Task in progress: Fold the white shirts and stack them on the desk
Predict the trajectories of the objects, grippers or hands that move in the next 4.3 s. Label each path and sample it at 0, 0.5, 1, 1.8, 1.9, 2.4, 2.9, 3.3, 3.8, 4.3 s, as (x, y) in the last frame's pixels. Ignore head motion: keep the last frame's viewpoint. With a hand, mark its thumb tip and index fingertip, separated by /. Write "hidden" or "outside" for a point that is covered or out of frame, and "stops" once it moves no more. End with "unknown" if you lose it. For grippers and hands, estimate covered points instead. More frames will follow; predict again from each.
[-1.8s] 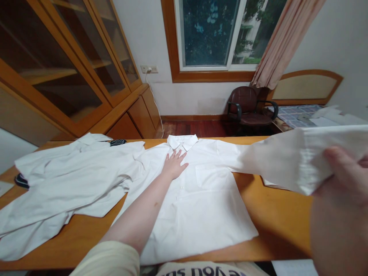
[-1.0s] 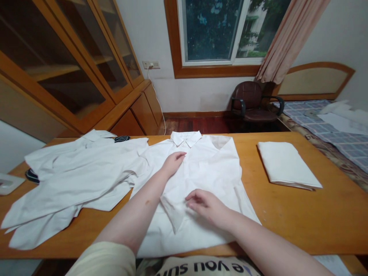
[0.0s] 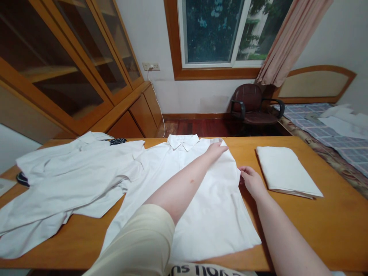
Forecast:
white collared long-sleeve shirt: (193, 195) (190, 195) (191, 194) (188, 194) (188, 194) (186, 194) (188, 193) (188, 193) (192, 188) (191, 189)
left hand: (228, 148)/(226, 150) (212, 145)/(213, 147) unknown
right hand: (239, 172)/(237, 170) (233, 172)/(232, 172) (237, 173)/(236, 174) (245, 175)/(240, 169) (243, 167)/(240, 165) (224, 150)/(225, 153) (229, 150)/(231, 152) (199, 183)/(196, 168) (221, 158)/(223, 151) (231, 206)/(233, 199)

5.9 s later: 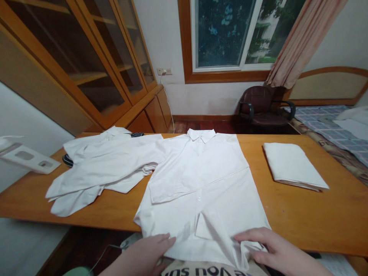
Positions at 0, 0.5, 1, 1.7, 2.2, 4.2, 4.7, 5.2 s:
left hand: (163, 267)/(174, 242) (177, 250)/(180, 254) (163, 262)/(170, 247) (201, 192)/(202, 175) (183, 192)/(186, 177) (84, 185)/(80, 188) (82, 180)/(78, 173) (117, 145)/(115, 134)
right hand: (253, 255)/(238, 241) (243, 244)/(231, 246) (255, 266)/(242, 254) (226, 169)/(227, 158) (229, 162)/(234, 152) (228, 158)/(233, 150) (228, 158)/(233, 150) unknown

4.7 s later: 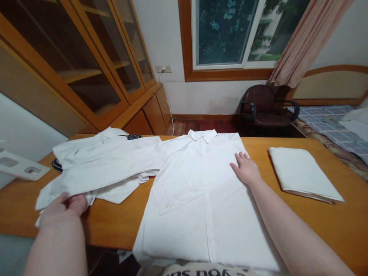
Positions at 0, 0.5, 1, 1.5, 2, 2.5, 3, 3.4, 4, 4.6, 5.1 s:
left hand: (71, 190)/(67, 182) (105, 157)/(103, 142) (222, 205)/(225, 200) (160, 173)/(161, 161) (166, 144)/(166, 146) (166, 144)/(163, 141) (159, 166)/(158, 161) (158, 163)/(159, 160) (154, 164)/(157, 163) (155, 165)/(158, 164) (158, 162)/(158, 161)

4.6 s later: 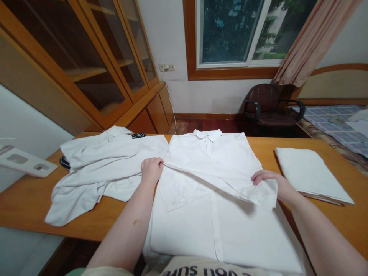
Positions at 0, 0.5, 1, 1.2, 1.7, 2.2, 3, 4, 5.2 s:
left hand: (160, 164)/(163, 163) (163, 161)/(163, 160) (165, 163)/(167, 159) (186, 164)/(184, 154) (184, 146)/(178, 139) (184, 145)/(180, 138) (192, 158)/(191, 147) (200, 187)/(201, 171) (210, 184)/(209, 185)
right hand: (256, 186)/(256, 187) (241, 185)/(236, 181) unknown

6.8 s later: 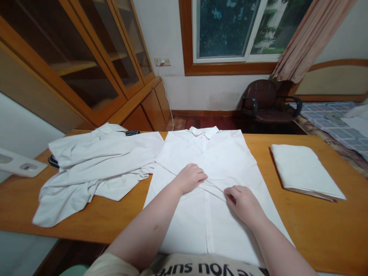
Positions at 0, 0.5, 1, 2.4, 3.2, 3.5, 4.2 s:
right hand: (229, 195)/(226, 196) (229, 192)/(228, 194) (231, 196)/(225, 194) (229, 192)/(231, 200) (225, 193)/(227, 177) (227, 193)/(229, 178) (241, 135)/(243, 132)

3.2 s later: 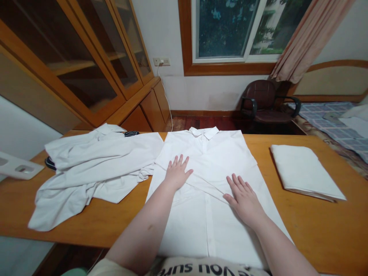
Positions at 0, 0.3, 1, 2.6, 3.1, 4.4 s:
white collared long-sleeve shirt: (206, 189) (206, 189) (205, 188) (208, 198) (208, 200) (207, 202)
left hand: (192, 170)/(188, 158) (186, 162)/(183, 153) (175, 135)/(170, 129) (160, 173)/(159, 173) (164, 168)/(163, 165) (164, 154)/(164, 158)
right hand: (226, 194)/(228, 178) (228, 194)/(230, 179) (241, 136)/(243, 132) (270, 171)/(267, 170) (257, 175)/(257, 175) (257, 162)/(260, 167)

